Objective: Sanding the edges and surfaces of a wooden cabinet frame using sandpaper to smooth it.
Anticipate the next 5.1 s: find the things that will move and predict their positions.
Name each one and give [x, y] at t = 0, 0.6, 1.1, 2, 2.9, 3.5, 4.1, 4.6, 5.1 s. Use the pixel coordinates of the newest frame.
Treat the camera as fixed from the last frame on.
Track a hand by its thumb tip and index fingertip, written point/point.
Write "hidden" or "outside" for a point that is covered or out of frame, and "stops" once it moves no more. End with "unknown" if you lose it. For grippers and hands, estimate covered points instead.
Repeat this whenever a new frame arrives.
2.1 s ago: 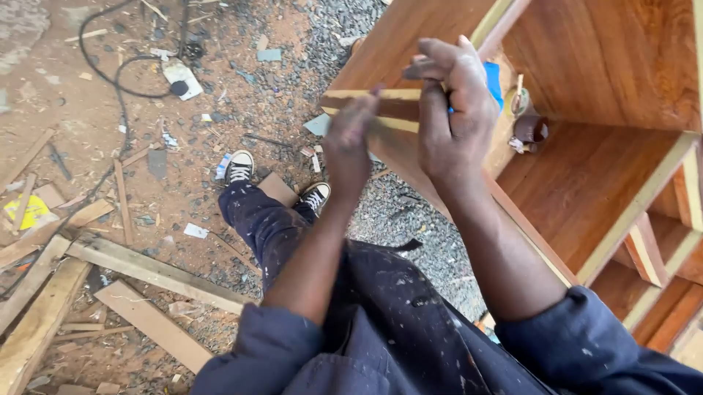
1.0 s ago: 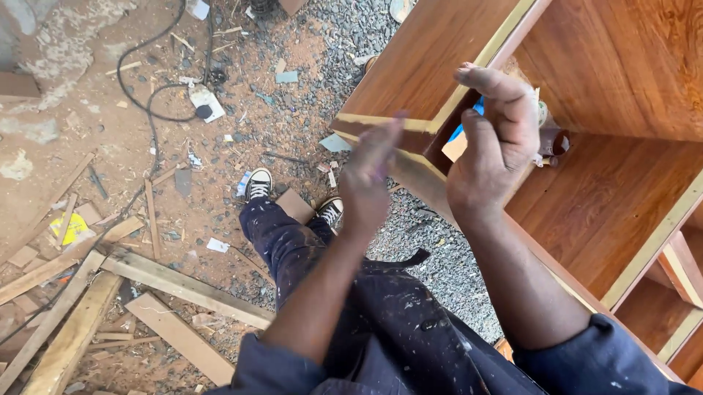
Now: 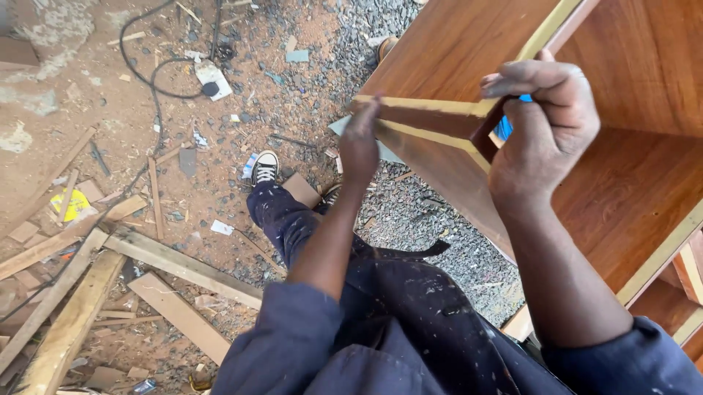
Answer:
purple sandpaper sheet with dark grit side: [376, 102] [460, 177] [464, 200] [429, 227] [571, 246] [513, 182] [520, 190] [482, 174] [540, 225]
left hand: [374, 112]/[379, 96] [382, 190]/[472, 164] [389, 148]/[384, 102] [403, 146]/[405, 96] [482, 130]/[458, 143] [461, 120]/[459, 104] [477, 137]/[476, 100] [471, 137]/[484, 102] [455, 142]/[453, 118]
right hand: [514, 100]/[509, 83] [495, 165]/[485, 171] [482, 211]/[488, 224] [437, 216]/[435, 229] [517, 249]/[571, 212] [478, 217]/[515, 152] [476, 216]/[512, 158] [459, 196]/[474, 153] [484, 245]/[531, 187]

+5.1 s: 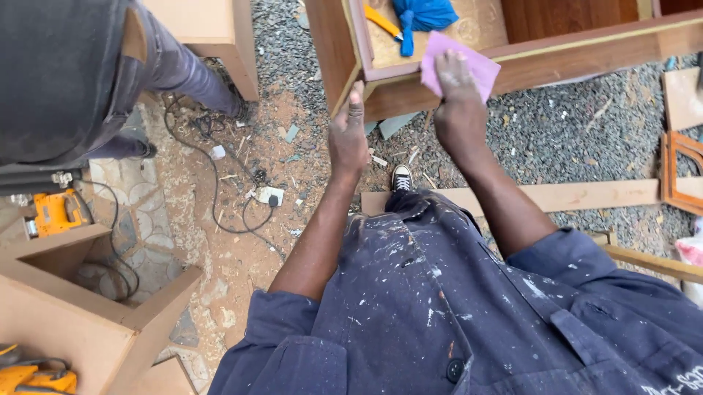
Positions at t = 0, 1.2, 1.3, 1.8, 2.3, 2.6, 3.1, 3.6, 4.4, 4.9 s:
purple sandpaper sheet with dark grit side: [459, 68] [357, 86] [356, 83] [357, 87] [347, 97] [353, 94] [337, 105] [359, 82] outside outside
left hand: [357, 95]/[360, 82] [364, 103]/[358, 78] [364, 109]/[361, 77] [367, 105]/[359, 83] [351, 113]/[347, 102] [363, 112]/[355, 90] [348, 121]/[340, 109] [373, 105]/[366, 79] [369, 55]/[355, 46] [384, 61]/[362, 57]
right hand: [448, 109]/[432, 59] [379, 82]/[378, 63] [378, 82]/[375, 68] [374, 88]/[372, 72] [383, 97]/[375, 71] [391, 103]/[378, 72] [363, 121]/[358, 59] [395, 102]/[379, 43] outside outside

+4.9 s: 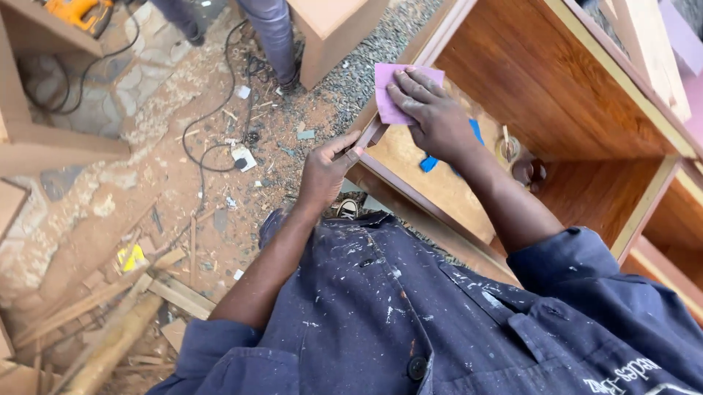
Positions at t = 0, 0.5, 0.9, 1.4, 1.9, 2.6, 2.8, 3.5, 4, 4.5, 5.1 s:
purple sandpaper sheet with dark grit side: [406, 92] [371, 155] [392, 123] [404, 102] [370, 156] [386, 106] [410, 133] [395, 161] [332, 173] [330, 161] [324, 157]
left hand: [363, 151]/[357, 132] [320, 137]/[343, 134] [308, 127]/[348, 133] [307, 127]/[347, 135] [315, 125]/[340, 134] [366, 151]/[358, 137] [368, 140]/[359, 135] [353, 148]/[362, 108] [341, 151]/[383, 106] [341, 141]/[380, 115] [341, 137]/[378, 115]
right hand: [412, 110]/[393, 87] [399, 163]/[374, 162] [412, 142]/[382, 134] [422, 112]/[396, 108] [399, 153]/[377, 155] [384, 123]/[392, 125] [397, 144]/[412, 140] [392, 145]/[417, 111] [356, 143]/[360, 152] [359, 135]/[362, 143] [359, 134]/[359, 143]

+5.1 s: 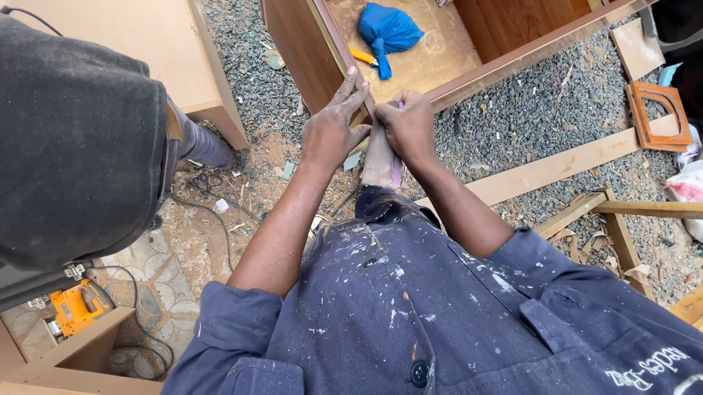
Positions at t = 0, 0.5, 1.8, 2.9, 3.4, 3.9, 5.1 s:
purple sandpaper sheet with dark grit side: [383, 149] [380, 152] [390, 96] [386, 97] outside [356, 26] [410, 77]
left hand: [366, 128]/[368, 84] [367, 131]/[369, 85] [376, 132]/[369, 106] [363, 93]/[351, 84] [363, 104]/[344, 97] [349, 90]/[346, 89] [344, 25]/[316, 11]
right hand: [381, 109]/[390, 112] [376, 112]/[383, 115] [378, 114]/[381, 88] [382, 111]/[376, 93] [341, 40]/[347, 22] [358, 62]/[358, 51] [398, 51]/[393, 41]

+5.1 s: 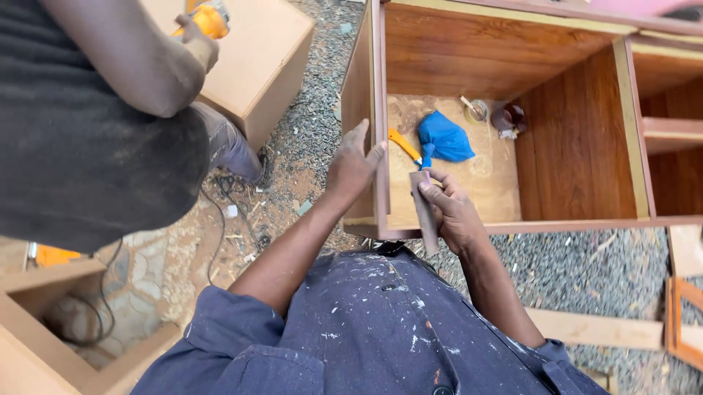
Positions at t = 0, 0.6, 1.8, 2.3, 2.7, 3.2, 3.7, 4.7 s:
purple sandpaper sheet with dark grit side: [424, 211] [401, 254] [379, 199] [375, 229] [376, 225] [372, 140] [368, 209] [373, 30]
left hand: [384, 145]/[368, 122] [379, 226]/[388, 198] [384, 127]/[394, 102] [382, 99]/[381, 86] [376, 89]/[376, 93] [389, 18]/[387, 44] [387, 52]/[369, 53] [420, 16]/[418, 29]
right hand: [421, 186]/[424, 173] [420, 234]/[419, 230] [355, 209]/[367, 175] [350, 213]/[387, 203] [353, 216]/[390, 204] [355, 119]/[365, 118] [355, 185]/[370, 186] [366, 7]/[388, 5]

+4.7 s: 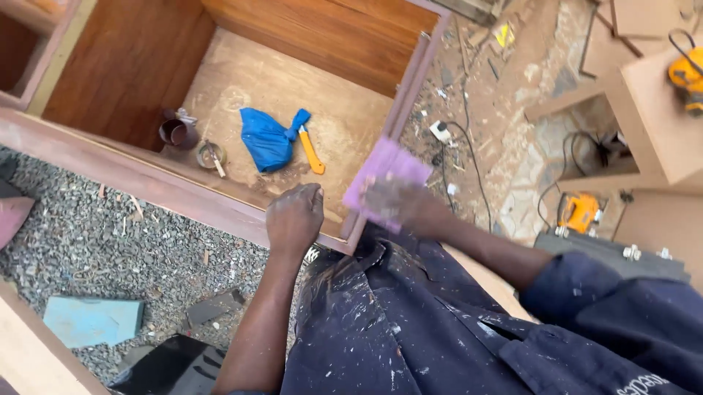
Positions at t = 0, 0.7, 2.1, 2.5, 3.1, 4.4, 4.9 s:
purple sandpaper sheet with dark grit side: [387, 184] [430, 108] [408, 125] [432, 81] [380, 210] [408, 115] [419, 86]
left hand: [321, 194]/[319, 192] [317, 194]/[313, 199] [313, 191]/[310, 197] [314, 190]/[311, 198] [313, 190]/[309, 199] [311, 183]/[307, 192] [317, 182]/[315, 188]
right hand: [380, 214]/[359, 207] [417, 148]/[390, 134] [404, 157]/[384, 148] [449, 104]/[429, 103] [399, 191]/[400, 203] [417, 137]/[411, 143] [403, 145]/[405, 148]

